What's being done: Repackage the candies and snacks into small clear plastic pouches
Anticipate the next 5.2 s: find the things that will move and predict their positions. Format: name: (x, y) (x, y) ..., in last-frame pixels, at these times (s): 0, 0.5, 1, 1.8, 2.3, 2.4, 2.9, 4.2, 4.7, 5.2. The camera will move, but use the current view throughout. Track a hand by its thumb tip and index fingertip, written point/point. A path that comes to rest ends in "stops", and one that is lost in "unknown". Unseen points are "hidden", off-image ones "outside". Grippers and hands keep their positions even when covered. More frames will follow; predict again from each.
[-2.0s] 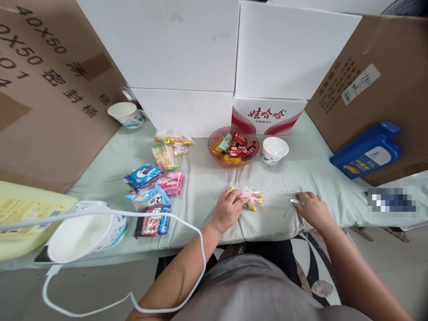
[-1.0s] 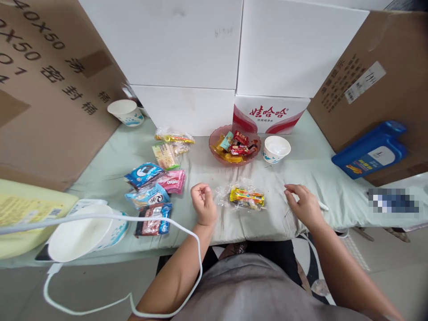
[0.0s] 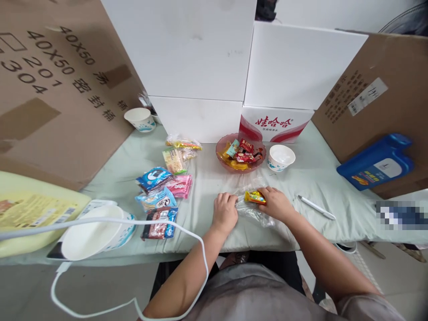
bunch of yellow snack bars: (255, 197) (277, 176) (293, 151) (234, 141) stops
clear plastic wrap: (253, 209) (261, 199) (259, 194) (263, 200) (255, 213) (252, 217) (258, 217) (250, 210) (258, 210) (255, 209)
left hand: (230, 206)/(238, 201) (230, 207)/(238, 201) (230, 207)/(238, 201) (232, 205)/(235, 204) (248, 205)/(248, 205) (247, 212)/(250, 204) (226, 228)/(230, 209) (222, 200)/(219, 191) (239, 207)/(239, 202) (247, 225)/(249, 204)
right hand: (261, 204)/(258, 192) (284, 185)/(281, 177) (288, 159)/(293, 151) (265, 224)/(264, 225) (263, 212)/(261, 200) (255, 220)/(254, 200) (285, 225)/(277, 209) (282, 201)/(281, 196) (282, 201)/(279, 194) (267, 221)/(271, 197)

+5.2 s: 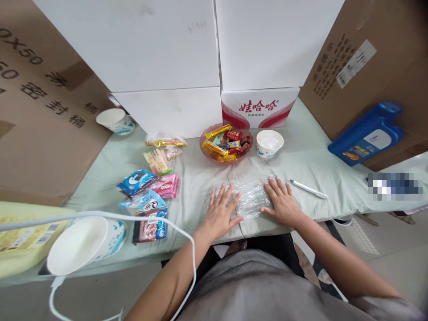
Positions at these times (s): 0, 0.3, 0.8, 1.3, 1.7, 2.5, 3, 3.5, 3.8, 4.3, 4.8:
clear plastic wrap: (246, 199) (244, 199) (242, 195) (242, 194) (242, 195) (239, 201) (226, 200) (234, 201) (236, 203) (232, 203) (234, 198)
left hand: (239, 215)/(240, 194) (212, 225)/(217, 220) (207, 198)/(209, 197) (230, 202)/(227, 188) (242, 214)/(238, 195) (250, 226)/(253, 220) (243, 221)/(247, 218) (227, 205)/(229, 205) (230, 208)/(235, 207) (222, 213)/(231, 216) (227, 205)/(228, 199)
right hand: (259, 208)/(262, 184) (279, 213)/(273, 207) (278, 191)/(274, 190) (256, 199)/(257, 182) (264, 194)/(263, 182) (248, 190)/(246, 197) (228, 188)/(224, 186) (244, 198)/(239, 190) (253, 214)/(247, 213) (234, 194)/(230, 194) (240, 187)/(236, 183)

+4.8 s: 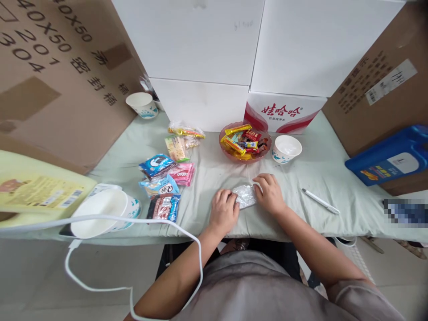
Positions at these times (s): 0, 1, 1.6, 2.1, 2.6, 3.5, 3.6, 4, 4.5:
white utility knife: (320, 201) (320, 201) (320, 201) (320, 201) (326, 204) (300, 194) (306, 198) stops
clear plastic wrap: (245, 196) (280, 147) (289, 149) stops
bunch of blue and brown snack packets: (156, 165) (156, 165) (156, 165) (206, 153) (259, 192) (258, 190) (257, 190) (243, 196) (244, 198)
clear plastic wrap: (156, 165) (156, 165) (156, 165) (205, 155) (258, 191) (258, 189) (257, 189) (241, 194) (243, 196)
left hand: (237, 202)/(238, 197) (236, 203)/(238, 201) (235, 204)/(237, 194) (231, 202)/(233, 195) (248, 215)/(257, 202) (247, 215)/(249, 200) (248, 215)/(246, 195) (228, 198)/(229, 198) (219, 196)/(209, 187)
right hand: (252, 187)/(249, 183) (272, 144)/(277, 144) (172, 173)/(153, 157) (211, 160)/(207, 152) (295, 193)/(296, 189) (290, 193)/(289, 184) (268, 198)/(265, 185) (258, 198)/(257, 200) (275, 195)/(278, 181)

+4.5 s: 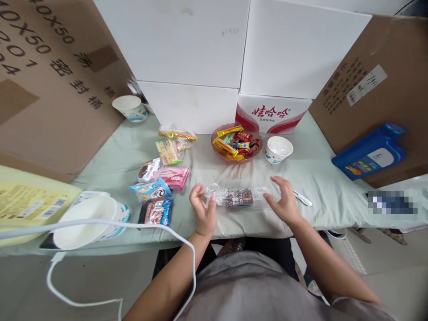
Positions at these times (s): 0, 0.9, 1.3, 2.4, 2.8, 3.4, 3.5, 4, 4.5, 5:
bunch of blue and brown snack packets: (237, 198) (240, 200) (242, 201) (254, 173) (261, 132) (242, 140) stops
clear plastic wrap: (237, 196) (240, 201) (240, 201) (239, 200) (234, 196) (239, 203) (238, 205) (240, 213) (243, 199) (240, 197)
left hand: (213, 198)/(203, 188) (227, 201)/(230, 202) (234, 208)/(238, 194) (229, 210)/(231, 207) (235, 216)/(232, 206) (222, 225)/(222, 207) (218, 225)/(222, 206) (210, 220)/(207, 223) (217, 202)/(216, 201) (212, 194)/(209, 201)
right hand: (267, 193)/(270, 180) (257, 194)/(253, 195) (256, 208)/(252, 210) (255, 174)/(255, 165) (260, 136)/(265, 123) (260, 222)/(256, 199) (265, 230)/(259, 201) (271, 217)/(267, 217) (271, 195)/(267, 198) (270, 192)/(272, 192)

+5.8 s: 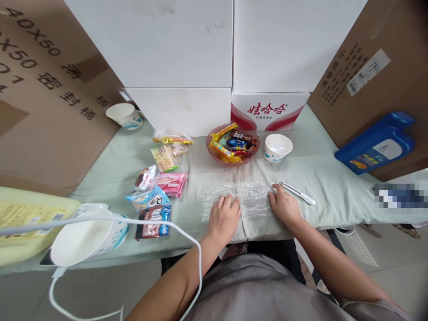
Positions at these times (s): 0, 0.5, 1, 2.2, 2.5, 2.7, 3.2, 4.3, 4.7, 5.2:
clear plastic wrap: (241, 200) (238, 202) (233, 202) (238, 215) (236, 211) (241, 207) (238, 206) (233, 208) (241, 212) (251, 209)
left hand: (238, 208)/(238, 202) (229, 215)/(230, 205) (223, 225)/(230, 221) (202, 226)/(210, 225) (206, 216)/(209, 215) (207, 208)/(209, 207) (206, 204)/(206, 200) (228, 222)/(221, 200) (248, 230)/(247, 215) (254, 239)/(260, 221)
right hand: (272, 192)/(274, 186) (250, 208)/(247, 191) unknown

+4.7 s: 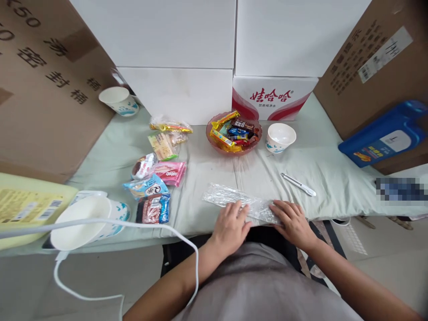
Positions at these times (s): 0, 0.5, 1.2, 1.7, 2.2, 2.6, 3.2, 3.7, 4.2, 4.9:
clear plastic wrap: (241, 202) (251, 199) (234, 189) (250, 194) (261, 189) (243, 196) (240, 201) (240, 198) (236, 196) (278, 134)
left hand: (247, 220)/(247, 205) (253, 228)/(259, 211) (249, 219)/(251, 205) (242, 220)/(242, 208) (249, 214)/(246, 213) (241, 199)/(237, 200) (235, 198)/(234, 198) (235, 202)/(235, 198) (235, 202)/(234, 190) (235, 204)/(238, 202)
right hand: (273, 223)/(269, 208) (275, 213)/(266, 213) (233, 181)/(230, 174) (249, 173)/(252, 175) (264, 170)/(266, 170) (248, 186)/(249, 176) (246, 197)/(246, 198) (251, 191)/(246, 184) (243, 196)/(244, 184) (285, 131)/(283, 125)

